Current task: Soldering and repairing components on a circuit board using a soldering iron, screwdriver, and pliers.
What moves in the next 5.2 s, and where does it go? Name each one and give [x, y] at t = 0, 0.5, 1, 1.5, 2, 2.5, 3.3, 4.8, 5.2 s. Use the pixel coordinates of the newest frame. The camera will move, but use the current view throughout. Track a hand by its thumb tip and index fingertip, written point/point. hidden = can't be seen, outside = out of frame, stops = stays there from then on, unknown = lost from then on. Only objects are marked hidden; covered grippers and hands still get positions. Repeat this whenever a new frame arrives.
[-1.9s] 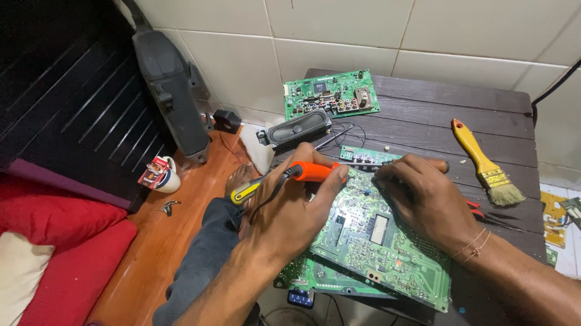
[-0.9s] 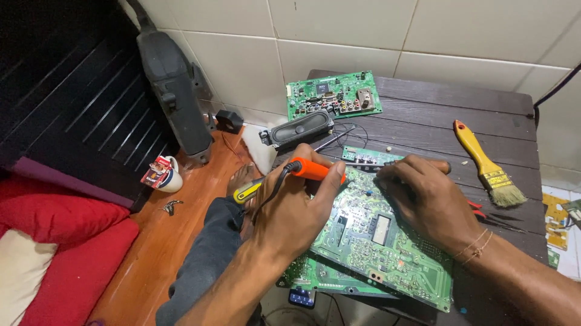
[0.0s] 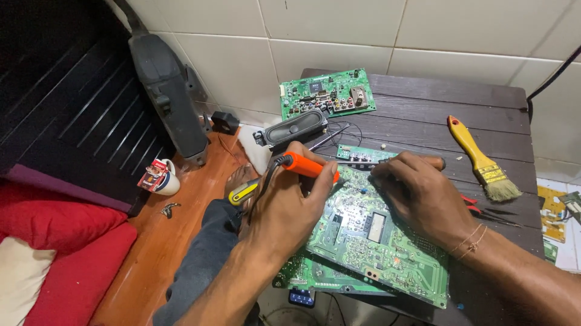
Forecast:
orange soldering iron: [309, 168] [308, 164] [307, 164] [295, 165] [319, 173] [328, 177] [331, 177] [323, 168] [332, 172]
left hand: [331, 167]/[317, 174] [330, 167]/[318, 171] [332, 161]/[307, 175] [323, 156]/[305, 174] [346, 171]/[333, 180] [352, 179]/[344, 178] [356, 178]/[343, 181] [350, 167]/[339, 177] [357, 173]/[344, 179]
right hand: [378, 189]/[378, 179] [378, 189]/[376, 179] [378, 188]/[378, 178] [378, 189]/[378, 181] [397, 172]/[395, 162] [393, 172]/[393, 163] [394, 174]/[393, 168] stops

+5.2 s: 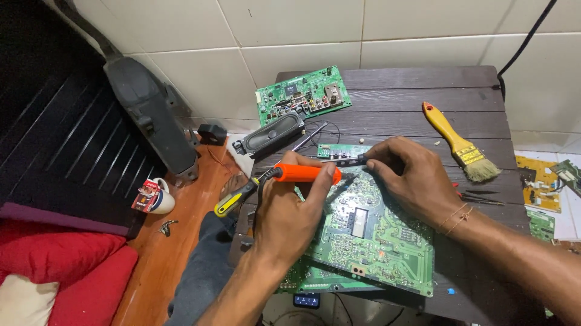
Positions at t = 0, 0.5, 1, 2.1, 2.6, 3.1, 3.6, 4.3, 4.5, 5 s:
orange soldering iron: [306, 173] [308, 173] [318, 174] [298, 171] [306, 172] [304, 169] stops
left hand: [329, 170]/[319, 178] [332, 169]/[320, 177] [342, 173]/[328, 176] [322, 166]/[312, 178] [331, 170]/[319, 176] [328, 168]/[318, 174] stops

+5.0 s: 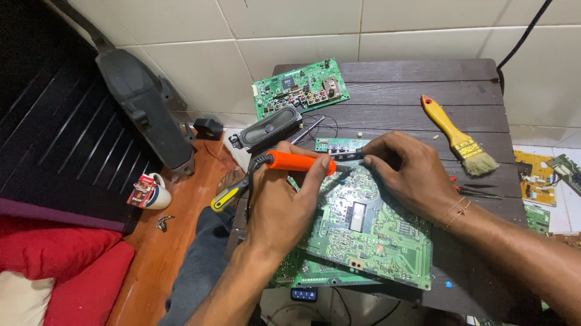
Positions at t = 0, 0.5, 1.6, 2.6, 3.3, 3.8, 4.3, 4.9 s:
orange soldering iron: [299, 163] [305, 165] [304, 163] [307, 168] [308, 165] [313, 165] [313, 165] [303, 166]
left hand: [325, 161]/[317, 168] [329, 164]/[320, 166] [328, 162]/[318, 168] [332, 165]/[323, 169] [333, 165]/[322, 168] [337, 164]/[320, 166] [336, 163]/[318, 166] [330, 162]/[318, 166]

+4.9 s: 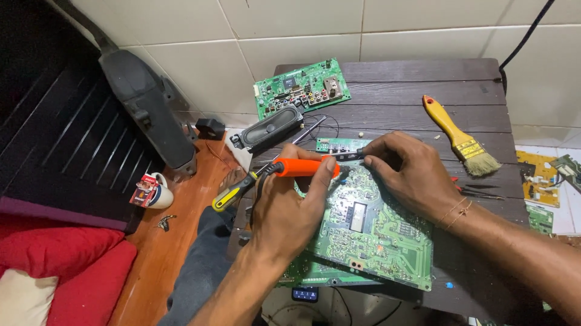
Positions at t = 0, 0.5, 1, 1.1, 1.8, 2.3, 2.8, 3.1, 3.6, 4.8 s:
right hand: [373, 163]/[372, 159] [369, 164]/[369, 160] [370, 171]/[369, 166] [370, 172]/[370, 167] [369, 172]/[367, 167] [368, 174]/[366, 167] [368, 175]/[367, 169] stops

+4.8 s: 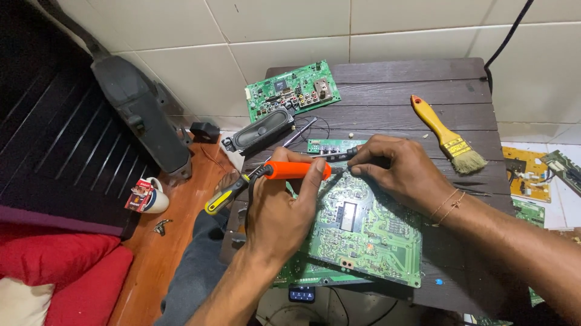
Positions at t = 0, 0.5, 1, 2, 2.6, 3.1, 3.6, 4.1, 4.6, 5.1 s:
orange soldering iron: [296, 170] [292, 167] [298, 169] [299, 170] [298, 169] [294, 167] [272, 156] [264, 157] [261, 166] [257, 167]
left hand: [319, 165]/[309, 170] [316, 162]/[308, 170] [321, 162]/[315, 166] [322, 159]/[318, 163] [321, 160]/[316, 165] [319, 159]/[314, 164] [297, 142]/[292, 140] [290, 148]/[286, 143] [288, 158]/[282, 150] [285, 157]/[278, 151]

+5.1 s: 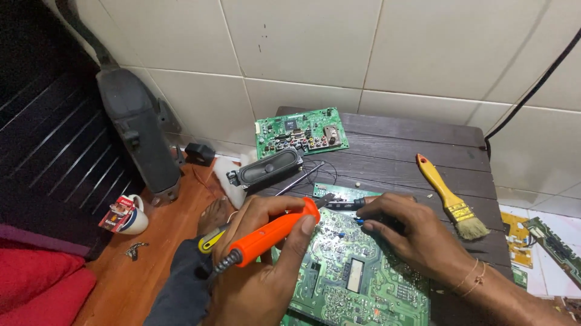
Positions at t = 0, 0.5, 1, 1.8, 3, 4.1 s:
orange soldering iron: [278, 230] [279, 227] [267, 219] [281, 224] [317, 244] [322, 253]
small blue electronic component: hidden hidden hidden hidden [398, 281] [361, 278]
left hand: [309, 225]/[301, 215] [306, 221]/[300, 214] [295, 213]/[290, 205] [309, 222]/[304, 210] [353, 248]/[349, 233] [357, 272]/[349, 238]
right hand: [366, 232]/[362, 222] [372, 225]/[367, 221] [403, 225]/[407, 223] outside [408, 279]/[399, 262] [372, 274]/[369, 254]

